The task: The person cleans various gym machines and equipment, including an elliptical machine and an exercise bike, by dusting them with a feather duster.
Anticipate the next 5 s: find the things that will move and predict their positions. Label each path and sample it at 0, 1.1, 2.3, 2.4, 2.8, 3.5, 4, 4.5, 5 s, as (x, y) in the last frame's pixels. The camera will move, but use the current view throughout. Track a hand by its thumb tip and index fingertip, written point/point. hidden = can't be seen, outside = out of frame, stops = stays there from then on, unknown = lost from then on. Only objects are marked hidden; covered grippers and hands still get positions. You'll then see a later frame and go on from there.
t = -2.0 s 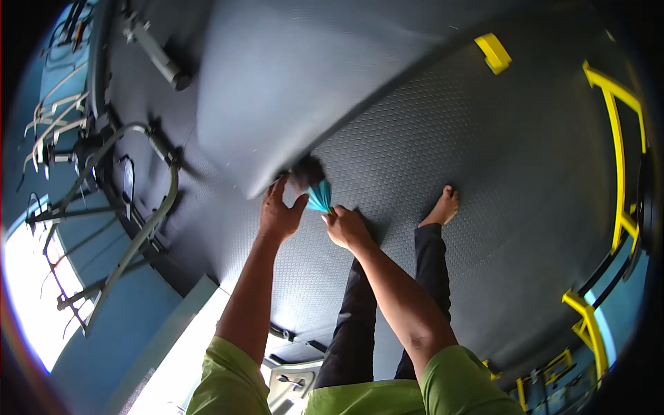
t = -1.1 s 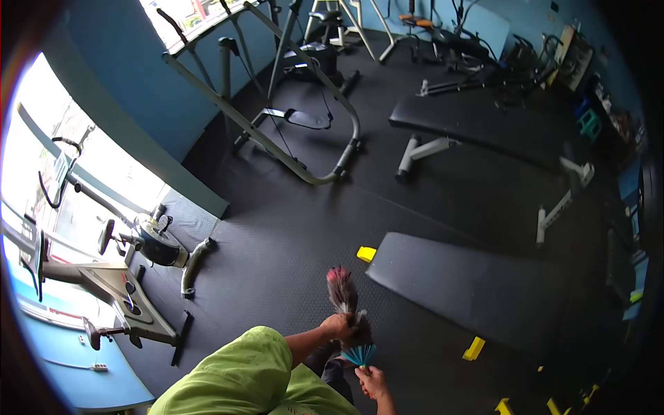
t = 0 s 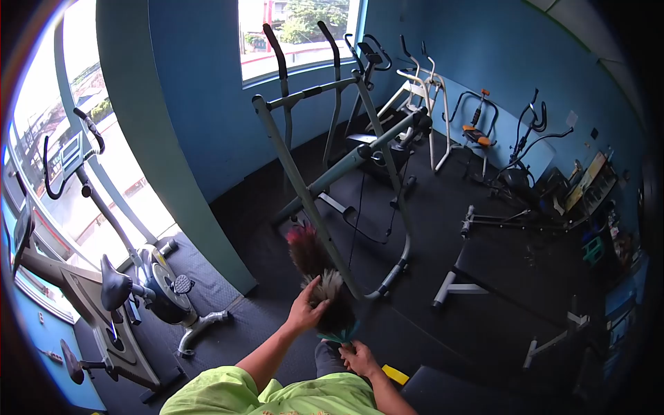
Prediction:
feather duster with teal base: (325, 287) (307, 179) (351, 269) (345, 253) (348, 252) (339, 237) (306, 174) (293, 142) (296, 121)
left hand: (327, 303)/(318, 280) (277, 170)/(277, 158) (321, 221)/(330, 213) (326, 225)/(334, 218) (333, 233)/(341, 226) (326, 215)/(329, 204) (283, 164)/(281, 146) (273, 129)/(261, 118) (269, 95)/(267, 88)
right hand: (340, 350)/(341, 348) (306, 209)/(310, 216) (333, 281)/(333, 288) (335, 276)/(333, 283) (347, 276)/(345, 284) (345, 249)/(346, 258) (318, 198)/(319, 201) (294, 167)/(295, 170) (294, 149)/(295, 152)

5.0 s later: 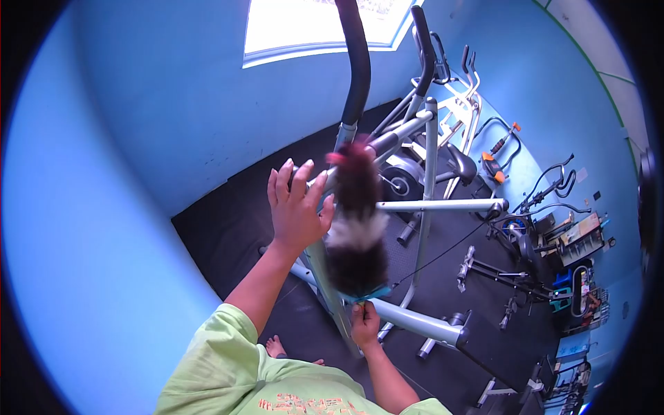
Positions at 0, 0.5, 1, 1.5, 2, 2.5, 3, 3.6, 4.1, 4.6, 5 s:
feather duster with teal base: (357, 228) (369, 166) (378, 42) (383, 186) (344, 289) (403, 381) (474, 375) (507, 288) (501, 222) (489, 167) (475, 121)
left hand: (328, 198)/(325, 176) (329, 179)/(323, 151) (346, 113)/(334, 99) (378, 153)/(361, 108) (372, 282)/(376, 256) (375, 389)/(380, 370) (454, 398)/(456, 384) (502, 306)/(502, 297) (503, 240)/(503, 224) (497, 184)/(493, 176) (490, 143)/(485, 139)
right hand: (355, 303)/(353, 305) (365, 249)/(359, 255) (388, 124)/(381, 131) (370, 255)/(368, 259) (362, 344)/(359, 341) (409, 412)/(409, 410) (469, 413)/outside (511, 320)/(509, 323) (511, 249)/(509, 252) (502, 190)/(498, 190) (483, 138)/(480, 137)

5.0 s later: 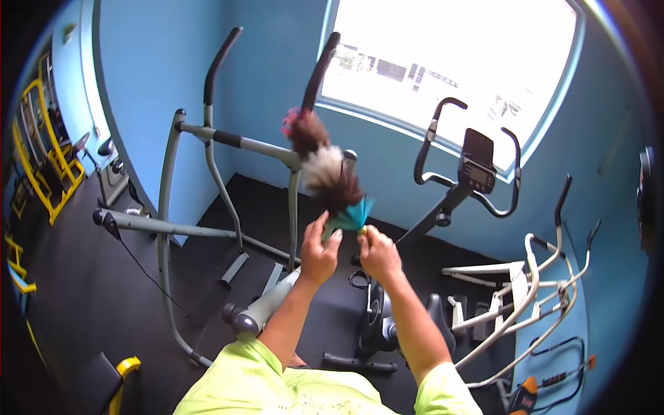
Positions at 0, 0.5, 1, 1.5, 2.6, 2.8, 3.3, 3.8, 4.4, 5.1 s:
feather duster with teal base: (328, 172) (329, 104) (368, 86) (354, 117) (344, 205) (311, 210) (317, 247) (321, 248) (326, 235) (314, 271)
left hand: (337, 233)/(327, 214) (321, 140)/(297, 132) (325, 131)/(301, 112) (313, 142)/(300, 130) (311, 198)/(297, 196) (306, 195)/(294, 195) (307, 223)/(291, 222) (290, 228)/(279, 224) (314, 219)/(311, 209) (291, 274)/(281, 270)
right hand: (362, 236)/(367, 235) (385, 136)/(385, 131) (389, 123)/(385, 129) (405, 151)/(405, 155) (370, 241)/(367, 247) (338, 243)/(337, 249) (323, 260)/(324, 268) (337, 272)/(336, 269) (343, 247)/(345, 247) (344, 278)/(346, 285)

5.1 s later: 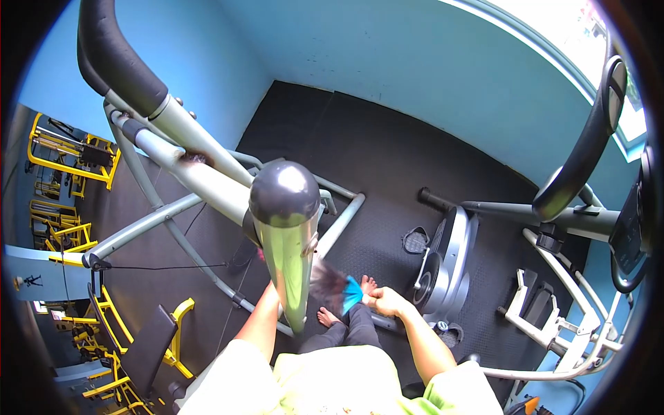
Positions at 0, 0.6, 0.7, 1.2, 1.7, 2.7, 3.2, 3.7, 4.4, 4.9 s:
feather duster with teal base: (323, 280) (336, 290) (299, 307) (325, 379) (216, 414) (295, 406) (318, 366) (301, 357) (287, 347) (285, 352)
left hand: (301, 267)/(291, 256) (260, 267)/(267, 261) (256, 284)/(262, 272) outside/(225, 407) outside outside/(253, 398) (320, 390)/(298, 372) (308, 384)/(297, 368) (294, 367)/(288, 357) (291, 367)/(288, 358)
right hand: (362, 301)/(367, 304) (355, 323)/(356, 330) (341, 344)/(344, 350) outside outside outside (352, 410)/(359, 407) (329, 399)/(337, 398) (303, 380)/(309, 380) (300, 378)/(306, 380)

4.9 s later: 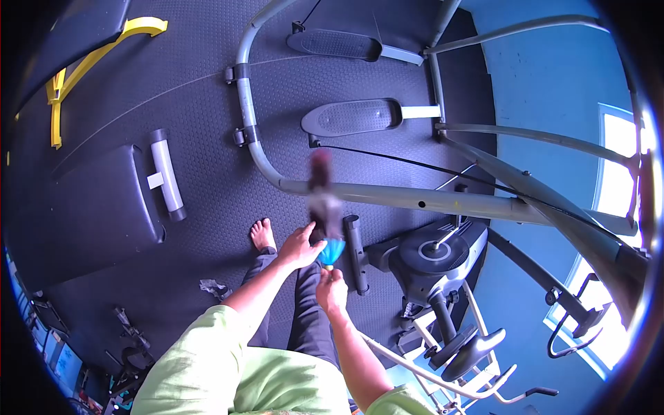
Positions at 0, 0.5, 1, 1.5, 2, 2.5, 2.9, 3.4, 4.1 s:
feather duster with teal base: (326, 212) (352, 198) (330, 159) (360, 208) (336, 221) (416, 179) (413, 208) (372, 119) (347, 105)
left hand: (323, 243)/(311, 221) (345, 237)/(331, 211) (314, 227)/(303, 207) (348, 249)/(337, 233) (350, 245)/(327, 218) (366, 162)/(361, 144) (372, 147)/(369, 141) (317, 134)/(309, 131) (308, 112)/(299, 114)
right hand: (325, 270)/(329, 276) (341, 264)/(343, 271) (330, 206)/(330, 217) (344, 278)/(347, 285) (327, 295)/(329, 304) (351, 246)/(351, 249) (319, 227)/(316, 230) (334, 131)/(323, 141) (317, 129)/(322, 141)

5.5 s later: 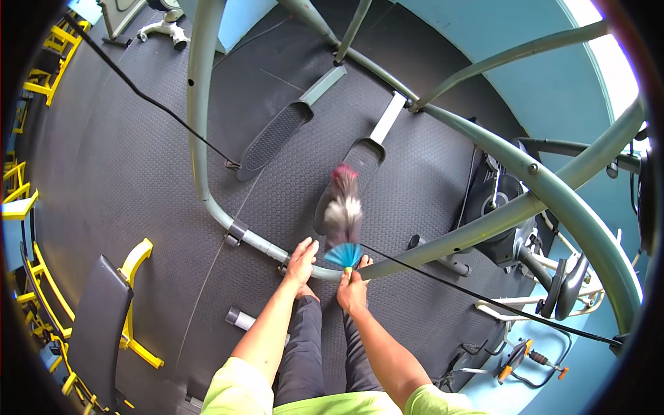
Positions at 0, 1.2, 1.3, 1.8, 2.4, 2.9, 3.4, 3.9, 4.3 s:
feather duster with teal base: (343, 216) (387, 122) (396, 123) (504, 86) (353, 199) (353, 309) (453, 408) (564, 351) (581, 311)
left hand: (314, 242)/(310, 237) (375, 266)/(366, 240) (378, 268)/(370, 244) (387, 257)/(376, 227) (344, 287)/(331, 260) (347, 349)/(340, 324) (429, 369)/(420, 353) (562, 373)/(573, 351) (575, 331)/(586, 316)
right hand: (345, 273)/(350, 272) (380, 146)/(374, 154) (379, 150)/(373, 158) (462, 126)/(453, 131) (348, 250)/(354, 252) (373, 354)/(385, 342) outside/(459, 411) (532, 389)/(528, 388) (560, 354)/(559, 350)

